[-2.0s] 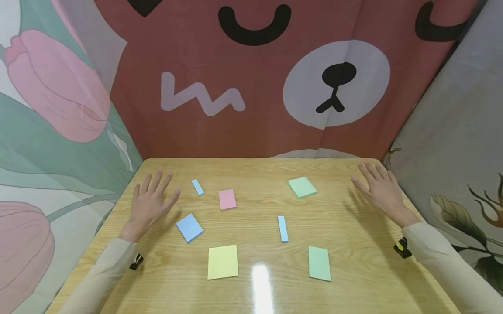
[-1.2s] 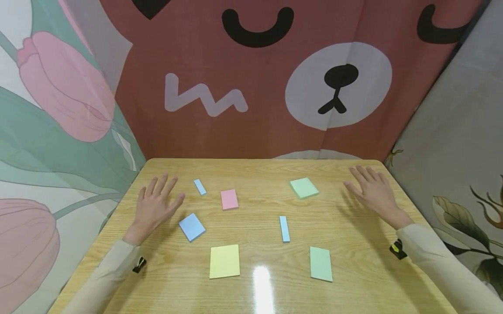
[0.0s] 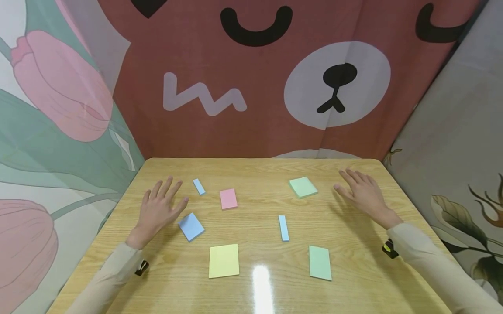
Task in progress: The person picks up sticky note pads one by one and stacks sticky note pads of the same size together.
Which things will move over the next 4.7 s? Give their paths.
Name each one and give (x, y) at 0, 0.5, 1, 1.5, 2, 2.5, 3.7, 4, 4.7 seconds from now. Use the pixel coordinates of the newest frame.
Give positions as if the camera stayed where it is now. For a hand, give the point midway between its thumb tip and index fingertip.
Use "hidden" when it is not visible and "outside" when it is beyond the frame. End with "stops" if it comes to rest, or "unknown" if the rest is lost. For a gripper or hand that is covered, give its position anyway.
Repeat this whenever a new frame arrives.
left hand: (185, 192) (188, 194) (190, 197) (192, 199) (195, 201) (198, 202) (207, 210) (212, 216) (220, 226)
right hand: (341, 181) (338, 181) (333, 181) (328, 182) (322, 184) (320, 181) (307, 185) stops

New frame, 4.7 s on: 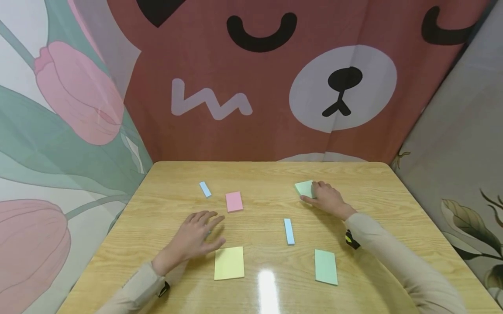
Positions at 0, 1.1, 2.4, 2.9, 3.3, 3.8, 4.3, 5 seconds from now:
yellow square sticky note pad: (229, 263) (229, 263) (230, 262) (230, 262) (230, 262) (231, 261) (236, 252) (240, 240)
left hand: (226, 229) (234, 251) (234, 263) (233, 264) (233, 264) (233, 261) (238, 252) (242, 241)

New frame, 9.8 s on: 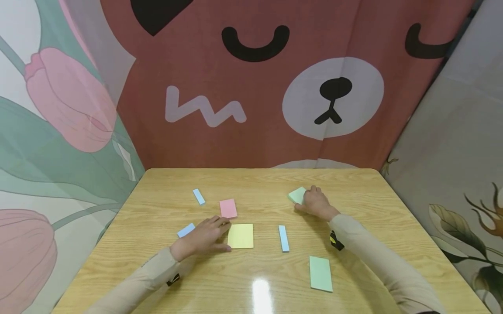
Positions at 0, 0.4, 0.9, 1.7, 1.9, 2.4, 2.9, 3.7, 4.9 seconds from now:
light green square sticky note pad: (300, 195) (300, 196) (300, 195) (297, 194) (296, 194) (292, 198) (284, 202) (274, 211) (257, 224)
right hand: (305, 204) (305, 204) (305, 202) (302, 199) (301, 198) (296, 201) (289, 204) (279, 213) (261, 226)

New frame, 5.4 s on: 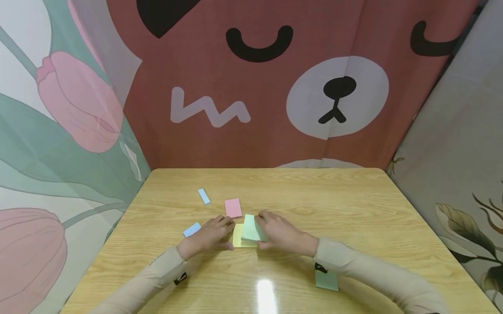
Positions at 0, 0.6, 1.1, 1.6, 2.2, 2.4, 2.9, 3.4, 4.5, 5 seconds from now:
light green square sticky note pad: (255, 229) (247, 232) stops
right hand: (258, 231) (250, 235) (249, 236) (248, 236) (247, 236) (247, 236) (247, 236) (247, 236) (254, 236) (258, 236)

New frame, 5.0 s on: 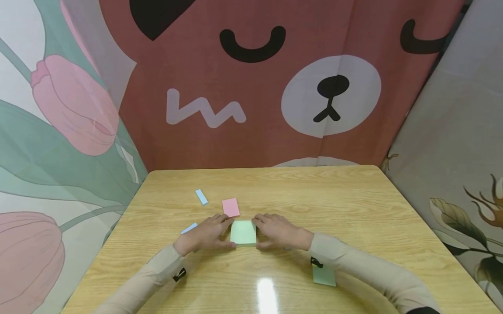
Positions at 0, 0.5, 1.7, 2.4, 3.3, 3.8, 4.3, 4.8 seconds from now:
left hand: (238, 232) (237, 230) (236, 225) (233, 220) (229, 215) (225, 212) (221, 210) (214, 207)
right hand: (256, 235) (257, 234) (261, 231) (263, 234) (268, 239) (272, 243) (277, 242) (279, 244)

